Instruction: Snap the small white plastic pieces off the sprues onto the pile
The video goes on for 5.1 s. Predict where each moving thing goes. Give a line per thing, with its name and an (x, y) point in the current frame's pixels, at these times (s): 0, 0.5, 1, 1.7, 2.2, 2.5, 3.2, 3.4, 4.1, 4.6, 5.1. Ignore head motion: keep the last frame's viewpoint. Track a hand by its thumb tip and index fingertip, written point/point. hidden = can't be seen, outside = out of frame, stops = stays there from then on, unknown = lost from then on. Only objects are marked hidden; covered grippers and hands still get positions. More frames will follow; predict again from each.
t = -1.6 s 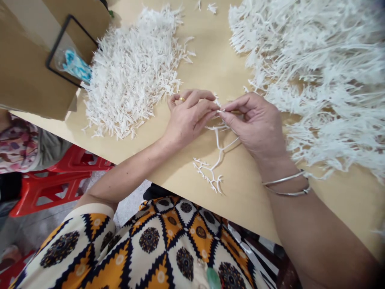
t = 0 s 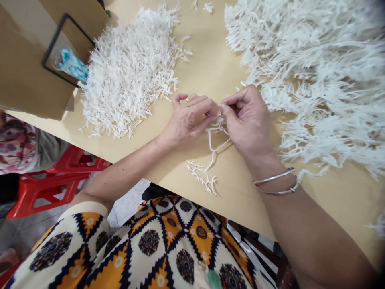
white branching plastic sprue, mostly stripped: (213, 149) (222, 138) (222, 146) (214, 148) (225, 136) (214, 139) (204, 142) (205, 143) (205, 145) (217, 147) (211, 148)
left hand: (217, 115)/(213, 120) (228, 131)/(221, 131) (212, 108)/(216, 97) (218, 114)/(212, 119) (190, 90)/(175, 65) (212, 104)/(209, 86) (219, 109)/(209, 113) (220, 110)/(208, 116) (222, 110)/(207, 118) (226, 113)/(214, 121) (221, 107)/(211, 115)
right hand: (218, 104)/(224, 103) (235, 94)/(247, 97) (225, 102)/(236, 99) (215, 109)/(224, 103) (242, 92)/(253, 88) (243, 92)/(241, 88) (220, 108)/(218, 108) (218, 111)/(218, 100) (218, 105)/(220, 109) (244, 90)/(248, 86) (217, 111)/(218, 101)

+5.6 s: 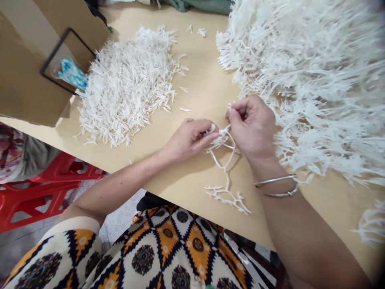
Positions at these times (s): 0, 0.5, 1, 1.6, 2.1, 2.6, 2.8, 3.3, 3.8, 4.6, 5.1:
white branching plastic sprue, mostly stripped: (224, 159) (214, 157) (208, 160) (214, 157) (212, 159) (205, 164) (229, 159) (215, 158) (209, 165) (222, 163) (204, 141)
left hand: (225, 134)/(214, 138) (214, 122)/(209, 125) (212, 125)/(203, 130) (213, 123)/(205, 128) (213, 120)/(204, 125) (216, 128)/(205, 132) (220, 132)/(210, 134) (215, 119)/(206, 123) (219, 130)/(214, 133) (219, 136)/(218, 133) (194, 107)/(189, 111)
right hand: (225, 110)/(229, 114) (216, 119)/(215, 113) (218, 124)/(219, 126) (234, 108)/(238, 109) (216, 124)/(214, 123) (223, 118)/(223, 120) (240, 109)/(241, 109) (230, 111)/(220, 101) (218, 126)/(218, 127) (283, 95)/(275, 88) (279, 105)/(266, 92)

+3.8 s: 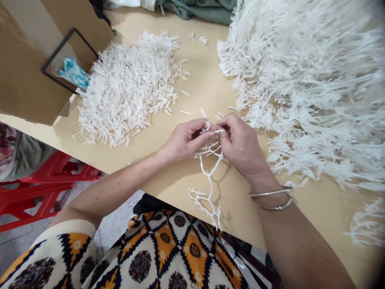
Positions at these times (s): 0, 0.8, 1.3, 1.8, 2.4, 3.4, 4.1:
white branching plastic sprue, mostly stripped: (208, 167) (221, 165) (204, 144) (210, 142) (229, 155) (187, 143) (184, 144)
left hand: (219, 133)/(213, 136) (219, 139)/(217, 136) (195, 110)/(189, 114) (196, 108)/(196, 116) (211, 134)/(214, 140) (204, 98)/(181, 126) (205, 101)/(188, 123)
right hand: (217, 129)/(217, 130) (279, 102)/(271, 95) (274, 111)/(263, 98) (243, 112)/(243, 105) (273, 108)/(262, 96) (254, 124)/(273, 88) (247, 123)/(238, 104)

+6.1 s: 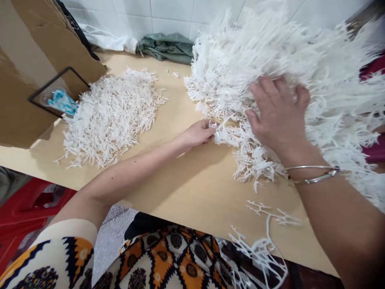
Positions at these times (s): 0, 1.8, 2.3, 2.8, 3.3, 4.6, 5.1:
white branching plastic sprue, mostly stripped: (265, 245) (241, 278) hidden hidden hidden hidden hidden
white plastic sprue full of small pieces: (244, 149) (190, 154) (178, 149) (179, 153) (178, 155) (185, 157) (193, 150)
left hand: (217, 130)/(225, 129) (177, 159)/(179, 156) (163, 139)/(164, 137) (166, 143)/(168, 138) (162, 139)/(162, 144) (182, 145)/(173, 148) (160, 131)/(158, 139)
right hand: (249, 108)/(253, 83) (242, 254)/(222, 240) (181, 146)/(178, 144) (179, 145)/(178, 146) (177, 148)/(176, 151) (183, 143)/(184, 150) (192, 137)/(193, 142)

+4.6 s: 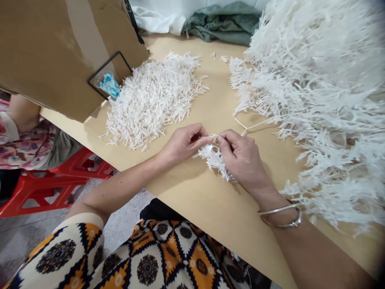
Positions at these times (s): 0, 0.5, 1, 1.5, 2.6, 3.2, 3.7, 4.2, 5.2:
white plastic sprue full of small pieces: (218, 155) (229, 150) (216, 160) (212, 158) (220, 150) (221, 149) (244, 137) (222, 149) (226, 147)
left hand: (219, 141)/(205, 143) (195, 121)/(191, 130) (217, 141)/(210, 141) (175, 109)/(180, 117) (214, 136)/(204, 133) (211, 134)/(204, 135) (205, 127)/(197, 130) (207, 130)/(204, 125) (204, 127)/(199, 137)
right hand: (218, 139)/(218, 147) (230, 133)/(231, 139) (215, 142)/(213, 144) (208, 147)/(215, 157) (222, 137)/(224, 143) (222, 137)/(222, 144) (245, 129)/(248, 133) (223, 137)/(220, 142) (228, 135)/(226, 139)

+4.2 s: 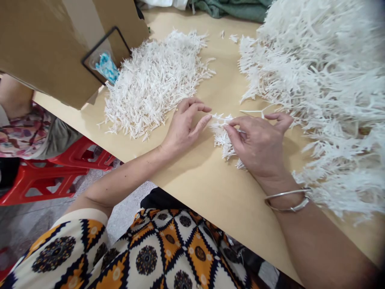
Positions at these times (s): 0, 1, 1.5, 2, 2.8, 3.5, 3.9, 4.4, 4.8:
white plastic sprue full of small pieces: (227, 137) (231, 137) (230, 136) (227, 142) (227, 143) (237, 137) (231, 139) (230, 139) (242, 131)
left hand: (213, 117)/(209, 112) (211, 112)/(204, 125) (188, 103)/(186, 86) (221, 126)/(222, 122) (229, 129)/(214, 134) (220, 123)/(209, 130) (210, 114)/(205, 101) (219, 127)/(211, 131) (205, 108)/(203, 112)
right hand: (229, 125)/(225, 130) (234, 124)/(231, 128) (234, 123)/(229, 130) (226, 127)/(220, 129) (227, 128)/(224, 132) (240, 119)/(239, 126) (231, 124)/(229, 129) (229, 126)/(229, 131) (245, 118)/(244, 123)

